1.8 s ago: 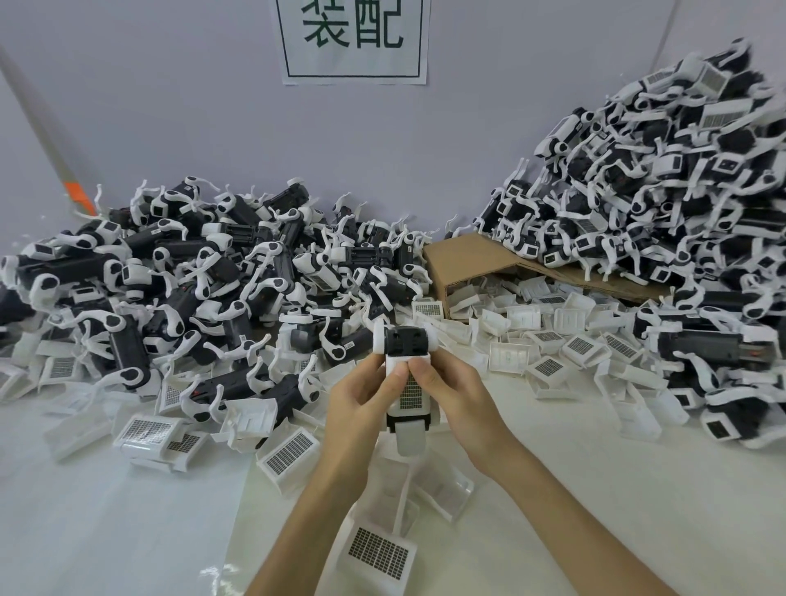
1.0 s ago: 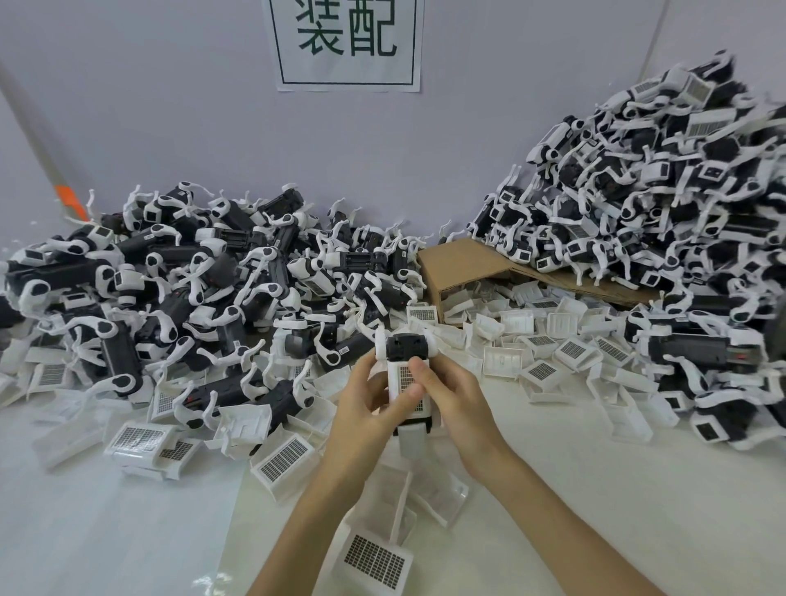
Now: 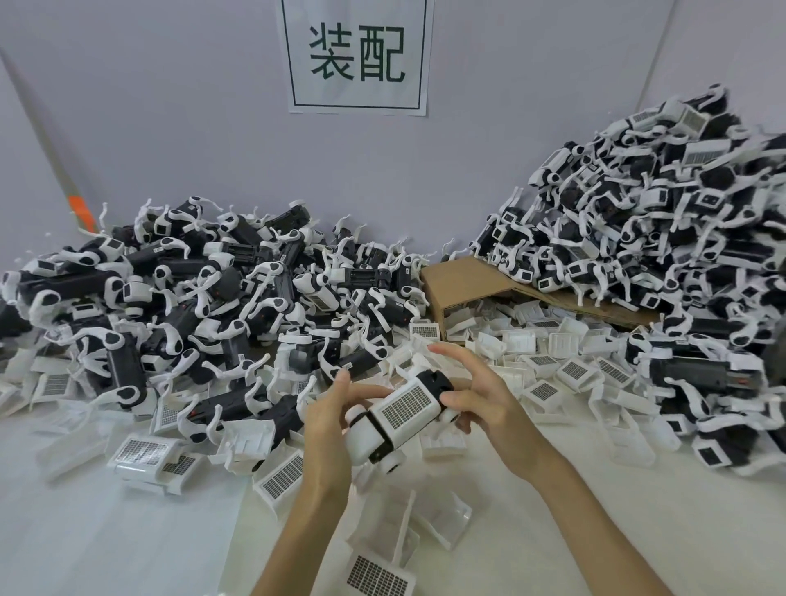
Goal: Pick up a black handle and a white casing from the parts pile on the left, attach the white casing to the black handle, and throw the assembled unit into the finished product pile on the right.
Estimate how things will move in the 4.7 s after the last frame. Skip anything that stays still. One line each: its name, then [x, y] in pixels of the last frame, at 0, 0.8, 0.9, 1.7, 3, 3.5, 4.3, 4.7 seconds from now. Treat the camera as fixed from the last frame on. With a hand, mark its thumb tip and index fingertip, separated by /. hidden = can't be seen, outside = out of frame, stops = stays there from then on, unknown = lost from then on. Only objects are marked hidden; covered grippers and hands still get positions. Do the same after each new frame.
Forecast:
black handle with white casing attached: [399, 414] [699, 58] [699, 58] hidden hidden hidden hidden hidden
black handle with white legs: [359, 361] [359, 361] [359, 361] [347, 355] [407, 346] [388, 381] [402, 386] [372, 387]
left hand: [345, 368]/[393, 394] [334, 384]/[362, 385] [338, 388]/[361, 386] [345, 390]/[356, 382] [362, 368]/[356, 360] [333, 358]/[401, 378] [386, 381]/[426, 389] [393, 393]/[413, 395]
right hand: [439, 395]/[423, 353] [511, 160]/[507, 144] [415, 275]/[423, 242] [354, 343]/[362, 322] [444, 328]/[448, 330] [431, 386]/[409, 344] [438, 354]/[425, 326] [426, 359]/[408, 349]

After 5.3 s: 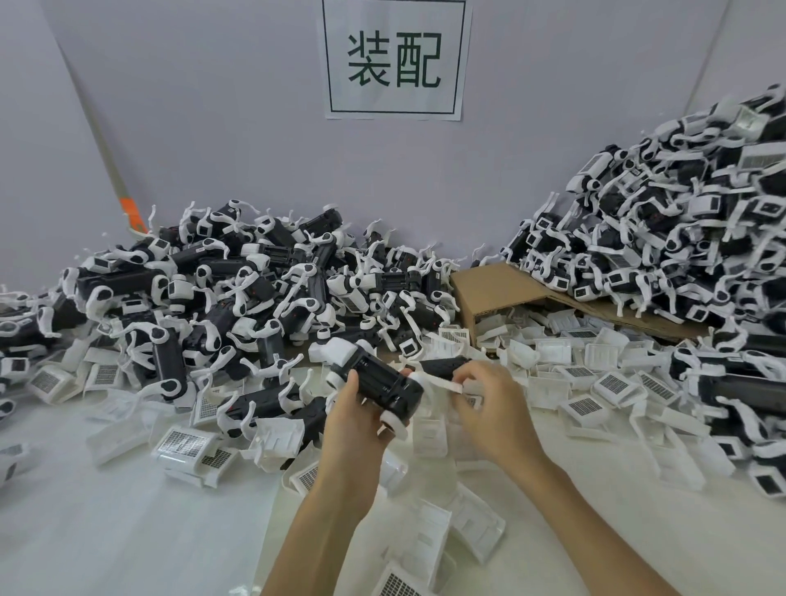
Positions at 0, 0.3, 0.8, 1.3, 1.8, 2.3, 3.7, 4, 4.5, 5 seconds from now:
black handle with white legs: [376, 381] [395, 394] [392, 409] [397, 410] [387, 413] [385, 406] [391, 406] [393, 405] [393, 403] [392, 399]
white casing with black grid: [468, 388] [464, 383] [437, 398] [446, 389] [466, 366] [418, 393] [394, 412] [395, 410] [394, 408] [397, 404]
left hand: [367, 372]/[397, 367] [418, 397]/[414, 386] [420, 390]/[421, 403] [426, 396]/[427, 392] [413, 388]/[407, 389] [409, 384]/[413, 397] [407, 376]/[421, 388] stops
right hand: [448, 388]/[448, 387] [479, 384]/[458, 368] [413, 395]/[420, 387] [421, 381]/[419, 379] [449, 360]/[459, 360] [406, 395]/[419, 396] [399, 401]/[384, 381] [398, 400]/[384, 383] [397, 396]/[388, 381] [390, 420]/[388, 378]

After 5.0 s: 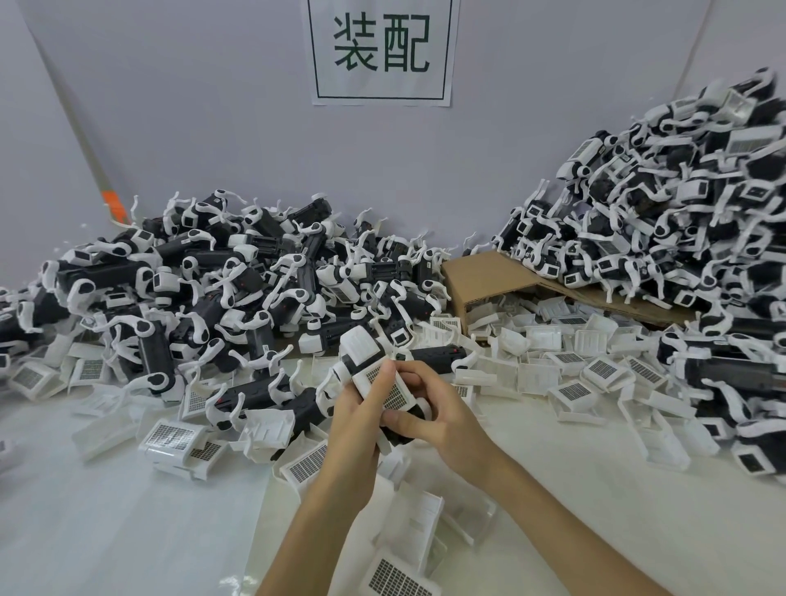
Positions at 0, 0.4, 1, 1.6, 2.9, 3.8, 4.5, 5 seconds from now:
black handle with white legs: [382, 387] [394, 387] [408, 415] [448, 361] hidden hidden [743, 48] [743, 48]
white casing with black grid: [387, 392] [395, 387] [408, 417] [454, 352] hidden hidden hidden hidden
black handle with white legs: hidden hidden hidden hidden [251, 341] [417, 400] [363, 403] [392, 371]
left hand: [394, 359]/[414, 372] [435, 383]/[424, 373] [422, 439]/[436, 410] [326, 358]/[359, 379] [325, 387]/[349, 396] [416, 379]/[436, 396] [367, 362]/[400, 383] [351, 346]/[397, 344]
right hand: [380, 408]/[378, 367] [406, 369]/[386, 378] [415, 376]/[402, 346] [465, 318]/[455, 323] [233, 345]/[263, 339] [443, 360]/[422, 356] [411, 404]/[397, 412] [421, 428]/[406, 399]

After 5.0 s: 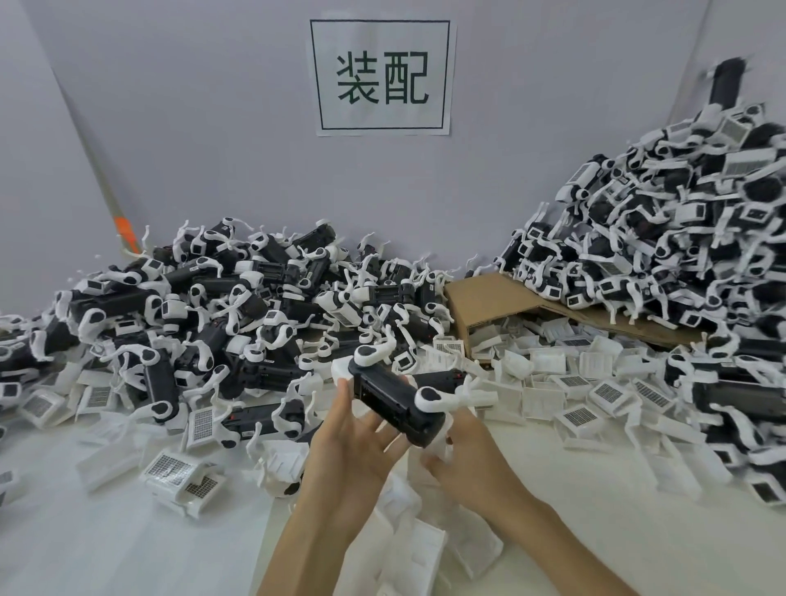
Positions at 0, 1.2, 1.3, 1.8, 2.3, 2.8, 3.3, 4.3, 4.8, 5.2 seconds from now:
black handle with white legs: [393, 399] [363, 426] [365, 425] [406, 434] [414, 446] [415, 448] [413, 445] [408, 414] stops
white casing with black grid: hidden [458, 409] [459, 409] [451, 394] [415, 421] [418, 432] [416, 442] [413, 421] [411, 434] [413, 433]
left hand: [352, 374]/[398, 372] [348, 383]/[387, 395] [352, 385]/[388, 389] [399, 403]/[425, 408] [397, 412]/[436, 428] [399, 420]/[419, 420] [397, 412]/[420, 415] [423, 416]/[395, 376] [410, 409]/[396, 382] [410, 403]/[398, 382]
right hand: [424, 456]/[408, 426] [432, 401]/[439, 408] [440, 401]/[441, 408] [441, 402]/[443, 383] [418, 432]/[404, 397] [441, 433]/[399, 411] [436, 430]/[409, 428] [423, 409]/[421, 386] [417, 416]/[410, 392] [419, 411]/[410, 394]

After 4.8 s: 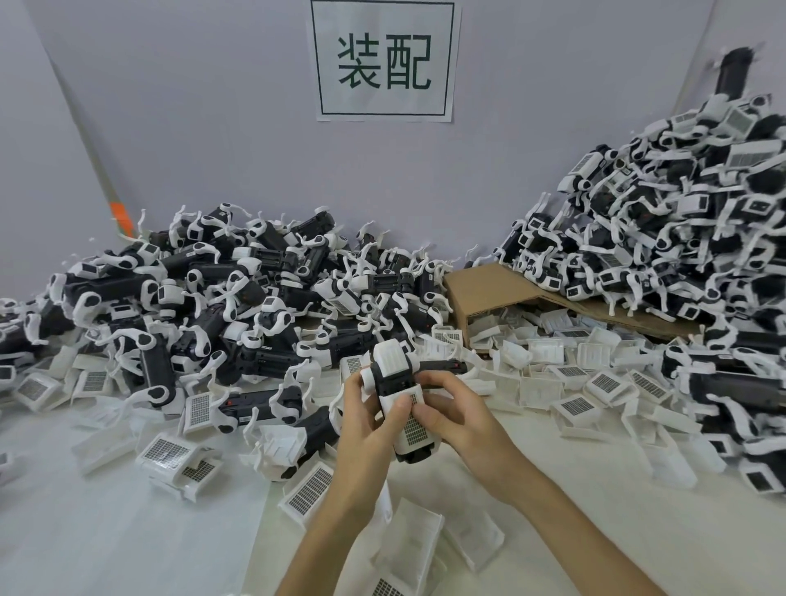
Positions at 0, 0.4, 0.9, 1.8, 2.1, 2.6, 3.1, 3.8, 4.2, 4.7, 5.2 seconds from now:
black handle with white legs: [404, 404] [407, 401] [406, 412] [397, 406] [399, 408] [394, 405] [400, 407] [418, 444] [435, 401] [416, 401] [698, 46]
white casing with black grid: [409, 420] [412, 419] [410, 420] [401, 409] [404, 412] [397, 408] [402, 415] [421, 440] [439, 390] hidden hidden
left hand: [408, 395]/[395, 368] [409, 389]/[397, 368] [399, 383]/[398, 373] [389, 385]/[391, 375] [389, 389]/[395, 382] [412, 392]/[395, 376] [392, 378]/[400, 372] [427, 397]/[426, 381] [416, 394]/[428, 384] [360, 378]/[391, 383] [354, 379]/[396, 398]
right hand: [416, 402]/[409, 379] [417, 397]/[409, 380] [412, 394]/[397, 381] [390, 417]/[389, 379] [388, 423]/[394, 381] [405, 405]/[394, 373] [412, 404]/[407, 381] [437, 385]/[428, 398] [463, 361]/[441, 370] [447, 378]/[413, 386] [639, 99]/[599, 150]

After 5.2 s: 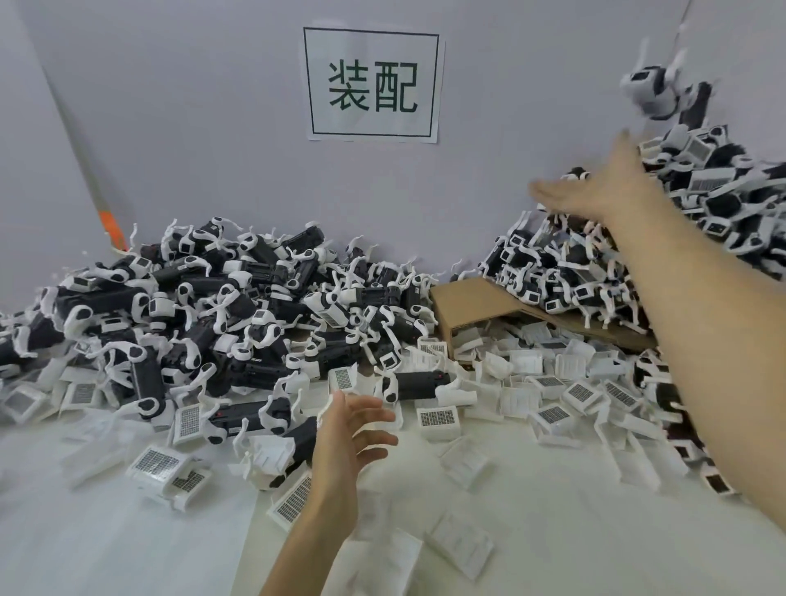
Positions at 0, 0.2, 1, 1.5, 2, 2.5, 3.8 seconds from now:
black handle with white legs: [250, 415] [250, 415] [254, 414] [281, 381] [363, 369] [340, 411] [380, 427]
left hand: [341, 389]/[381, 408] [347, 394]/[383, 410] [343, 415]/[372, 408] [352, 415]/[375, 418] [339, 387]/[383, 413] [336, 376]/[368, 378] [370, 391]/[396, 400]
right hand: [603, 133]/[570, 176] [472, 241]/[477, 236] [274, 410]/[281, 395] [304, 356]/[305, 354] [403, 373]/[390, 363] [397, 488]/[380, 436] [402, 438]/[409, 437]

